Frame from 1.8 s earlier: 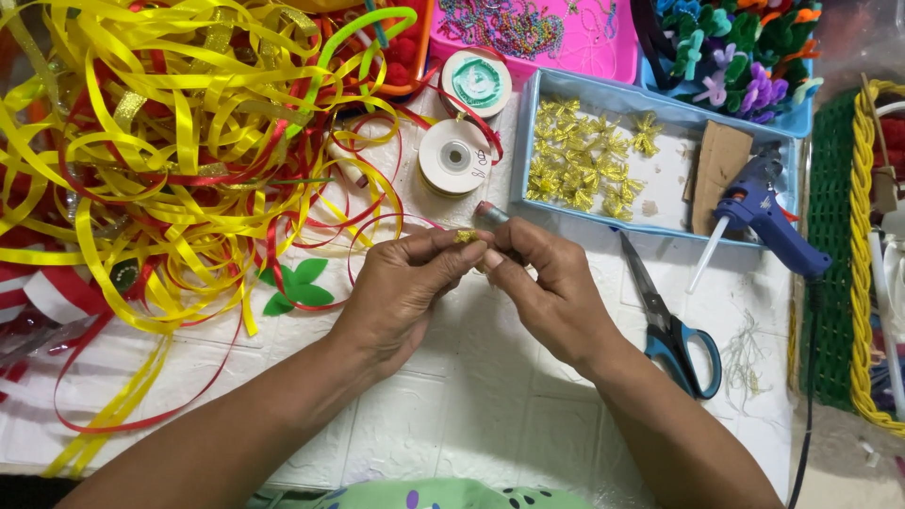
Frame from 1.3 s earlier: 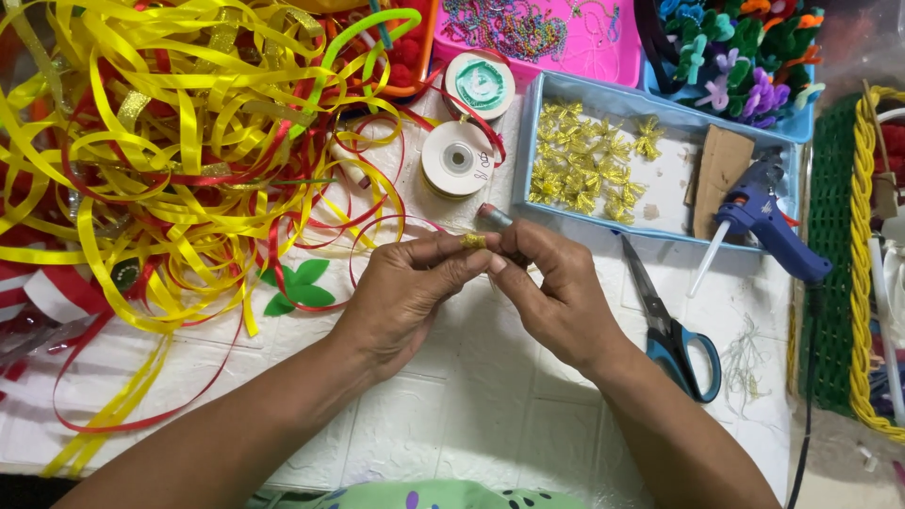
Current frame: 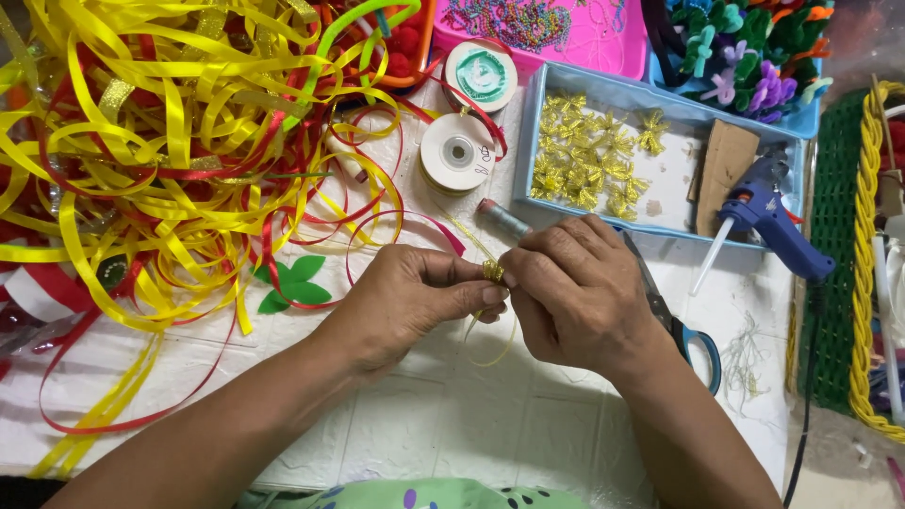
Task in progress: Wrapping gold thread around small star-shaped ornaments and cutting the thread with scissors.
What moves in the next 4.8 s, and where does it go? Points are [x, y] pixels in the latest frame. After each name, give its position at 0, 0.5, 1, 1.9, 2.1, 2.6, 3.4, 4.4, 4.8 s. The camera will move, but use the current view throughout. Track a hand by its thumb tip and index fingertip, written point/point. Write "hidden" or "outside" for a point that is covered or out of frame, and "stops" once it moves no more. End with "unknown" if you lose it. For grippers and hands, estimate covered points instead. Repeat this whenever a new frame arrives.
small gold thread bow ornament: [492, 273] [490, 269] [489, 267] [451, 219] [453, 224] [461, 232] [461, 234] [485, 261] [496, 280]
left hand: [502, 295]/[501, 307] [500, 288]/[509, 278] [502, 290]/[501, 291] [470, 235]/[475, 216] [473, 239]/[477, 221] [478, 250]/[482, 234] [477, 249]/[484, 235] [501, 277]/[500, 282] [506, 299]/[515, 292]
right hand: [520, 261]/[511, 270] [504, 256]/[505, 259] [514, 252]/[511, 264] [492, 273]/[480, 267] [484, 269]/[481, 260] [486, 258]/[489, 255] [490, 255]/[491, 267] [506, 247]/[499, 246] [509, 271]/[510, 280]

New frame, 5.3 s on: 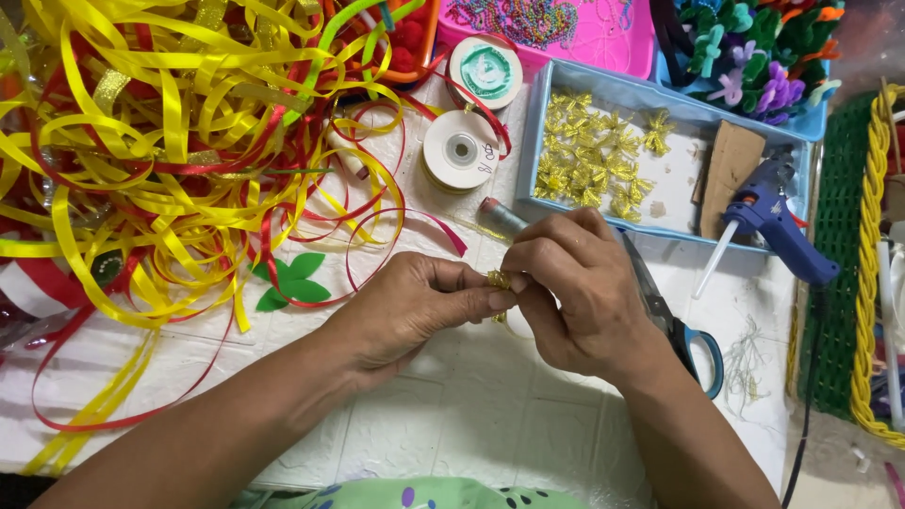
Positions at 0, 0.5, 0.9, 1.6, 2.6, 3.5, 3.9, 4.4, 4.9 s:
small gold thread bow ornament: [498, 283] [472, 238] [458, 224] [463, 230] [465, 232] [477, 263] [482, 277] [472, 275] [478, 287]
left hand: [510, 304]/[504, 309] [491, 253]/[494, 252] [475, 239]/[478, 231] [478, 248]/[486, 238] [478, 249]/[490, 241] [497, 286]/[495, 281] [502, 296]/[501, 235] [484, 284]/[497, 259] [483, 288]/[478, 309]
right hand: [520, 265]/[520, 283] [524, 256]/[530, 249] [491, 266]/[488, 267] [489, 255]/[493, 260] [492, 269]/[488, 274] [500, 277]/[503, 287] [497, 259]/[507, 270] [498, 262]/[497, 276] [492, 271]/[495, 280]

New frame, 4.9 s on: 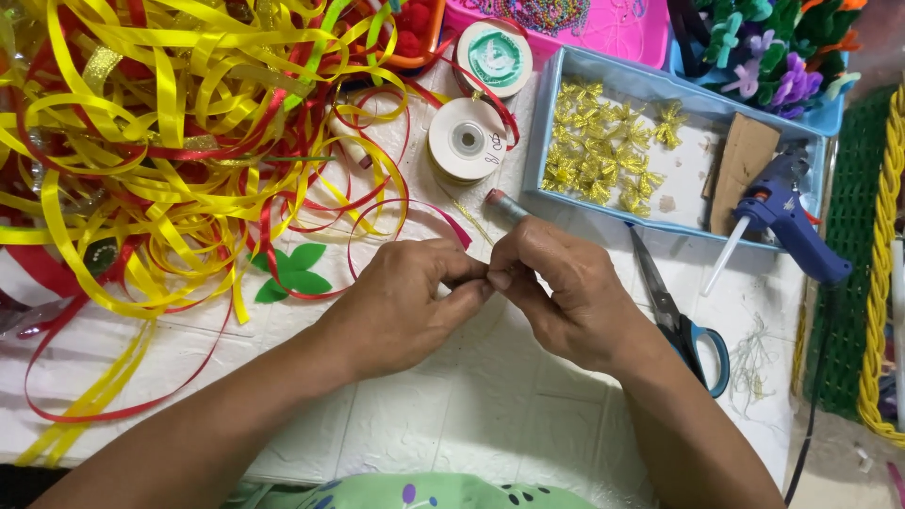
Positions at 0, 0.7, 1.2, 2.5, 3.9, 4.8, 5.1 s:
small gold thread bow ornament: [483, 284] [491, 300] hidden [515, 237] [542, 148] [533, 166] [523, 157]
blue and black scissors: [667, 312] [667, 312] [667, 312] [667, 312] [671, 330] [572, 317] [567, 307]
left hand: [488, 285]/[482, 306] [491, 293]/[514, 289] [490, 296]/[496, 285] [525, 267]/[526, 241] [551, 177]/[564, 160] [548, 196]/[563, 175] [536, 191]/[553, 170]
right hand: [498, 269]/[501, 277] [499, 273]/[502, 278] [493, 280]/[495, 283] [557, 261]/[520, 221] [690, 386]/[702, 358] [617, 384]/[543, 381] [608, 379]/[541, 377]

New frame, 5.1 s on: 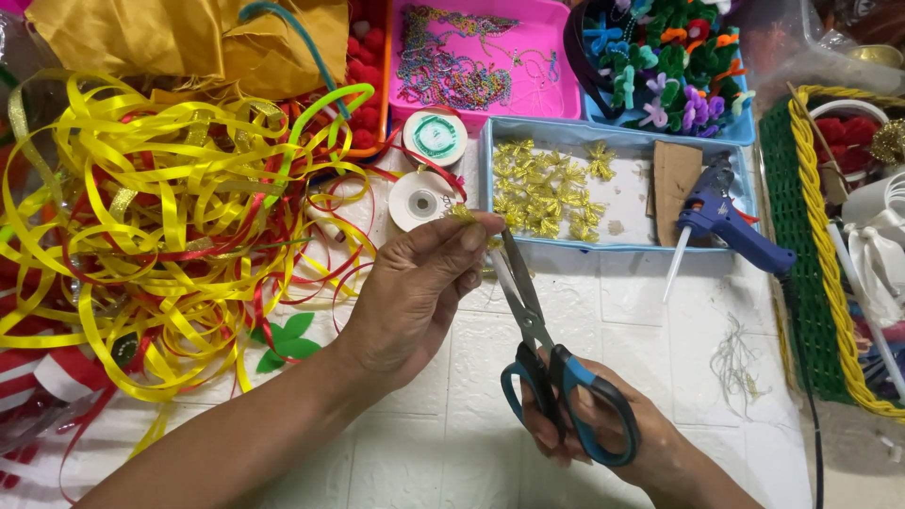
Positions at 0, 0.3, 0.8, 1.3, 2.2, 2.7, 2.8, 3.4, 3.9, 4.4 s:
small gold thread bow ornament: [462, 215] [458, 213] [457, 210] [458, 216] [460, 216] [497, 240] [509, 251] [526, 294] [525, 301] [518, 293]
blue and black scissors: [536, 335] [531, 330] [530, 322] [531, 321] [531, 325] [606, 340] [613, 344] [582, 351] [582, 354] [623, 366]
left hand: [478, 239]/[490, 220] [476, 237]/[490, 217] [474, 233]/[485, 212] [478, 237]/[487, 216] [475, 237]/[487, 216] [506, 260]/[521, 248] [516, 272]/[530, 263] [526, 312]/[544, 299] [510, 306]/[530, 301] [500, 289]/[514, 287]
right hand: [573, 392]/[524, 404] [567, 384]/[522, 400] [562, 380]/[527, 395] [573, 378]/[525, 391] [563, 382]/[530, 395] [617, 378]/[609, 379] [624, 385]/[611, 380] [596, 408]/[586, 381] [598, 401]/[596, 388] [641, 415]/[643, 384]

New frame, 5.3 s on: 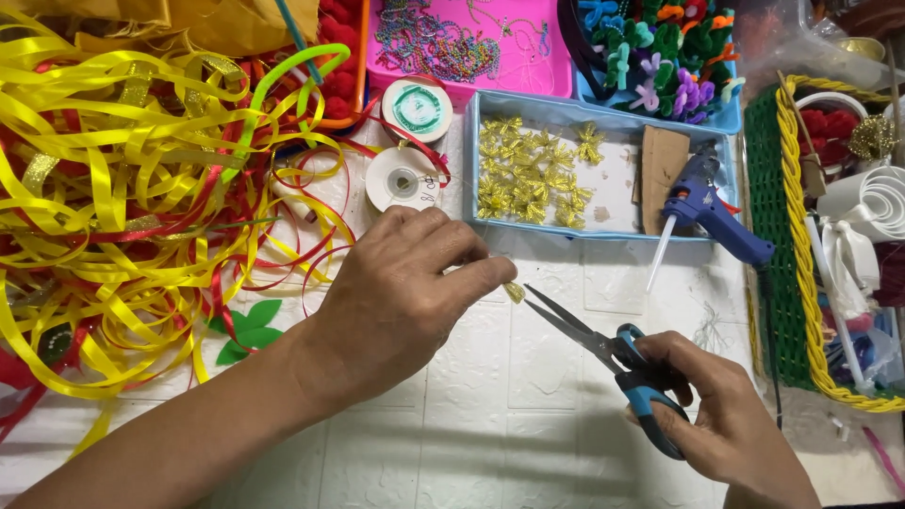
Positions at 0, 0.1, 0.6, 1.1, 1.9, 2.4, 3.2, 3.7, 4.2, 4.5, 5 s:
small gold thread bow ornament: [513, 291] [514, 292] [514, 295] [515, 305] [508, 327] [508, 339] [507, 305] [513, 320] [510, 322] [514, 326] [529, 326]
blue and black scissors: [611, 351] [611, 352] [608, 349] [604, 355] [605, 371] [610, 386] [570, 255] [554, 244] stops
left hand: [482, 260]/[505, 270] [482, 259]/[506, 269] [496, 269]/[513, 276] [493, 293]/[518, 290] [492, 300]/[507, 318] [490, 301]/[512, 324] [491, 299]/[509, 299] [501, 311]/[510, 315] [499, 315]/[510, 316] [504, 317]/[510, 315] [509, 295]/[501, 310]
right hand: [646, 397]/[634, 356] [647, 400]/[638, 359] [643, 393]/[638, 356] [642, 396]/[629, 365] [654, 407]/[631, 388] [660, 406]/[620, 415] [584, 325]/[605, 293] [553, 309]/[533, 299] [536, 311]/[529, 321] [537, 306]/[539, 323] [556, 297]/[545, 316]

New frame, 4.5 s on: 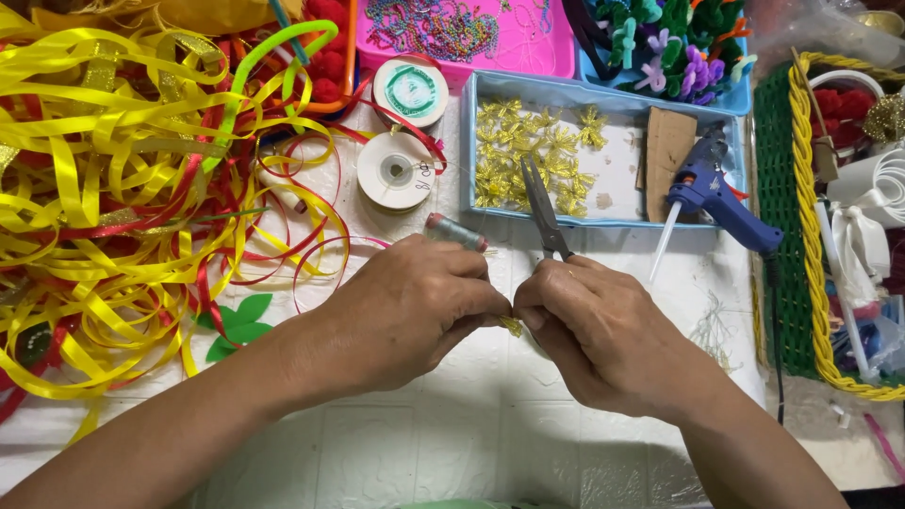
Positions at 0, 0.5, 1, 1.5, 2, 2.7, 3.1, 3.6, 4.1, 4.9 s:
small gold thread bow ornament: [512, 325] [528, 326] [521, 315] [522, 307] hidden hidden [466, 284] hidden hidden [501, 282]
left hand: [502, 315]/[509, 313] [507, 295]/[498, 310] [502, 286]/[502, 294] [512, 309]/[518, 302] [497, 284]/[484, 317] [486, 287]/[463, 310] [477, 288]/[475, 281] [485, 286]/[487, 290] [479, 293]/[476, 286] [500, 288]/[491, 265]
right hand: [537, 305]/[538, 323] [556, 294]/[545, 315] [558, 309]/[538, 308] [557, 288]/[542, 302] [500, 276]/[500, 279] [494, 275]/[493, 281] [498, 278]/[500, 284] [497, 277]/[509, 284] [499, 280]/[505, 284] [505, 268]/[516, 275]

